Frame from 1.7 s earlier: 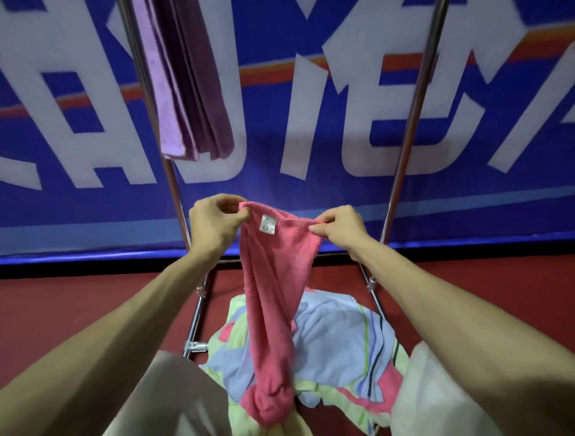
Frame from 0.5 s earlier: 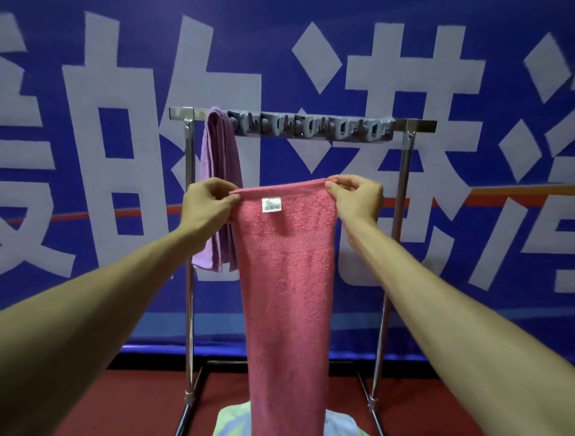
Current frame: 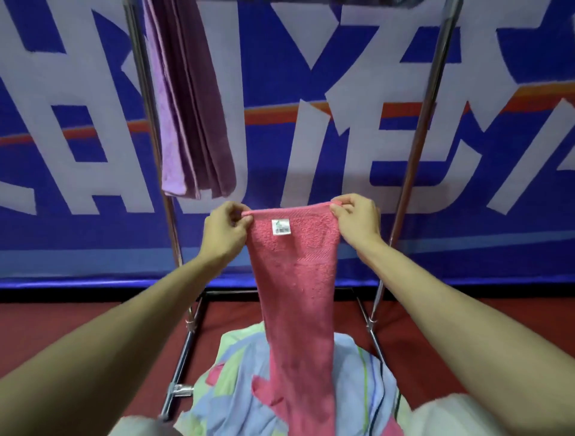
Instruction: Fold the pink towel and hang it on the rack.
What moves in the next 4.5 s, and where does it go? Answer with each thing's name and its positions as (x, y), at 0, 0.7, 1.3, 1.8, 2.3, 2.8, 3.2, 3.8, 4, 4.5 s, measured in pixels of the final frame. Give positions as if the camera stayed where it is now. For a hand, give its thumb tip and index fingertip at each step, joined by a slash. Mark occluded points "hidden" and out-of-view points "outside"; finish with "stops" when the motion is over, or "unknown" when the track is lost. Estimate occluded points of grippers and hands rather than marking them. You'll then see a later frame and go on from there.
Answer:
pink towel: (298, 319) (303, 372) (301, 365) (301, 365) (301, 361) (297, 367) (296, 369) (321, 283) (320, 230) (333, 171)
left hand: (247, 219)/(252, 217) (282, 284)/(286, 286) (294, 285)/(287, 281) (272, 308)/(296, 281) (288, 297)/(276, 251) (294, 286)/(283, 286) (295, 286)/(287, 285) (303, 142)/(299, 147) (311, 4)/(305, 17) outside
right hand: (333, 207)/(329, 205) (314, 283)/(310, 283) (293, 275)/(290, 279) (290, 276)/(292, 278) (302, 279)/(293, 279) (299, 280)/(298, 278) (305, 282)/(304, 276) (332, 130)/(329, 125) (351, 10)/outside outside

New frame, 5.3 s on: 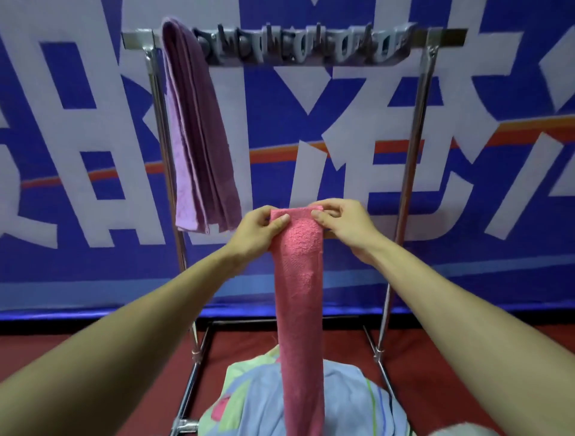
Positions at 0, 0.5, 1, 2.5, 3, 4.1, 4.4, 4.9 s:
pink towel: (301, 328) (303, 390) (300, 394) (293, 377) (309, 365) (271, 341) (253, 336) (280, 326)
left hand: (287, 216)/(289, 221) (289, 300)/(291, 303) (283, 297)/(283, 305) (247, 298)/(251, 306) (298, 309)/(300, 320) (237, 276)/(243, 279) (231, 281)/(229, 284) (235, 281)/(240, 283)
right hand: (312, 214)/(307, 209) (309, 296)/(306, 292) (304, 297)/(303, 294) (294, 298)/(290, 295) (316, 285)/(315, 283) (286, 317)/(283, 323) (272, 333)/(266, 335) (288, 297)/(285, 294)

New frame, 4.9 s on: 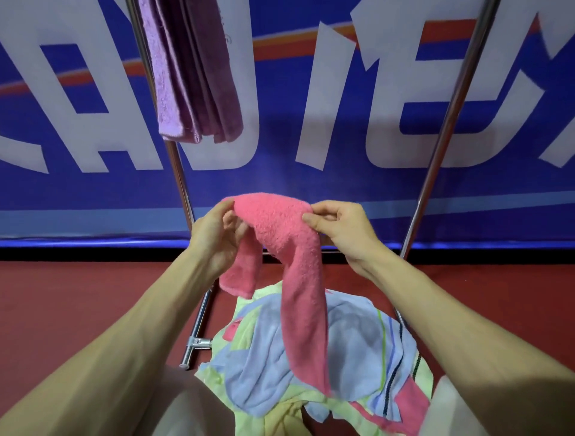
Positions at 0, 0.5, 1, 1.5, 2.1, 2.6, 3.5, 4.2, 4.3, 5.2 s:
pink towel: (292, 252) (323, 264) (285, 272) (304, 268) (310, 191) (305, 123) (246, 39) (248, 59) (248, 58) (236, 105)
left hand: (239, 200)/(245, 202) (315, 241)/(318, 247) (288, 212)/(295, 218) (300, 223)/(307, 220) (345, 118)/(360, 121) outside outside outside outside outside
right hand: (302, 219)/(299, 216) (329, 201)/(327, 204) (321, 209)/(299, 239) (314, 218)/(312, 218) (377, 107)/(367, 116) outside outside outside outside outside

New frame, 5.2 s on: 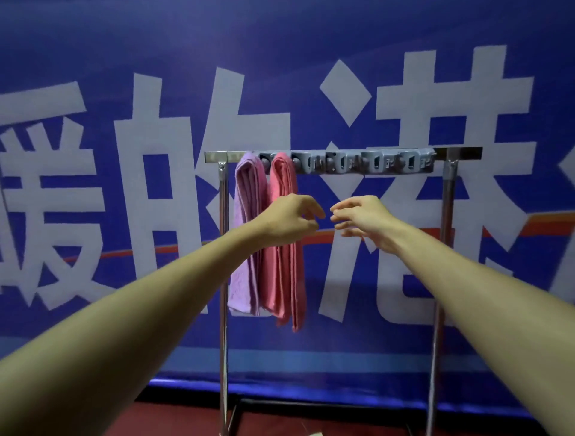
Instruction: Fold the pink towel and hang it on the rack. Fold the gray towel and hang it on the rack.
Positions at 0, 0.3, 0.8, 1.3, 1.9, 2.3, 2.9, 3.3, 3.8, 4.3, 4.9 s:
left hand: (315, 223)/(324, 214) (342, 320)/(345, 304) outside outside outside outside outside outside outside outside/(324, 379) (336, 423)/(318, 433)
right hand: (335, 215)/(331, 214) (369, 302)/(363, 298) outside outside outside outside outside outside outside (340, 422)/(330, 414) (349, 426)/(350, 412)

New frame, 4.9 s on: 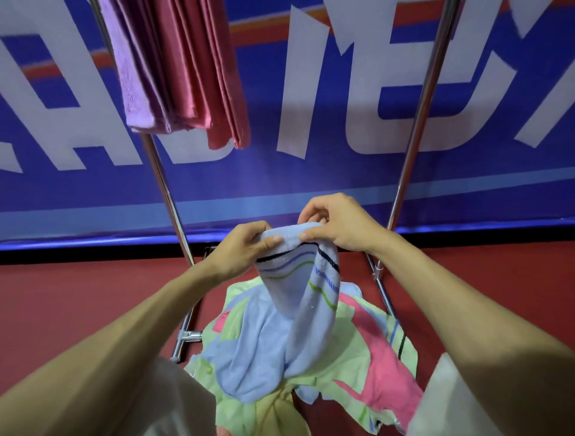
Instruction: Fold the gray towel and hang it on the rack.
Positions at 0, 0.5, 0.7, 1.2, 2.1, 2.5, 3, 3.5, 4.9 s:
blue-gray striped towel: (283, 324) (270, 309) (253, 315) (267, 314) (280, 324) (285, 325) (280, 331) (264, 318) (269, 306)
left hand: (285, 237)/(265, 248) (240, 179)/(257, 197) (181, 179)/(194, 188) (250, 204)/(253, 211) (272, 217)/(273, 217) (287, 215)/(294, 217) (284, 230)/(286, 222) (257, 210)/(263, 206) (235, 203)/(240, 193)
right hand: (300, 238)/(301, 225) (288, 247)/(318, 247) (292, 254)/(309, 255) (305, 218)/(308, 213) (296, 228)/(293, 232) (293, 223)/(298, 226) (284, 227)/(294, 225) (296, 245)/(317, 248) (323, 198)/(322, 198)

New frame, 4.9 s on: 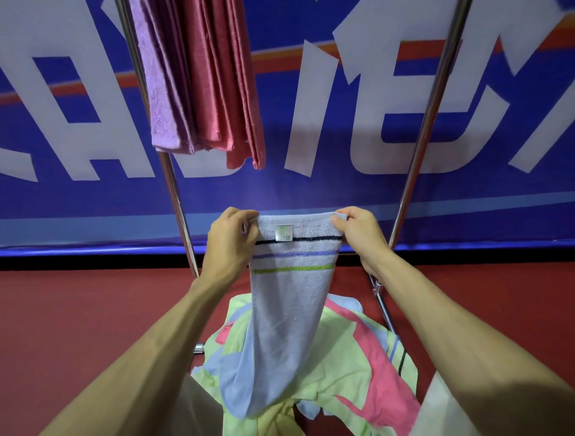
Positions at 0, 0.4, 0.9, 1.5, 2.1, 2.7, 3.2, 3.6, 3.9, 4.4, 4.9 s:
blue-gray striped towel: (281, 319) (288, 283) (300, 145) (280, 187) (301, 324) (301, 331) (300, 337) (306, 333) (302, 330) (303, 326) (294, 329)
left hand: (250, 220)/(255, 210) (233, 148)/(242, 136) outside outside (253, 240)/(259, 240) (285, 247)/(291, 244) (294, 249)/(289, 239) (274, 265)/(281, 228) (288, 245)/(268, 207) (296, 229)/(302, 231) (293, 235)/(298, 235)
right hand: (332, 217)/(330, 217) (345, 131)/(338, 128) outside outside (332, 223)/(326, 222) (311, 244)/(306, 243) (300, 246)/(296, 252) (305, 231)/(304, 234) (315, 232)/(306, 232) (317, 220)/(312, 219) (307, 242)/(310, 239)

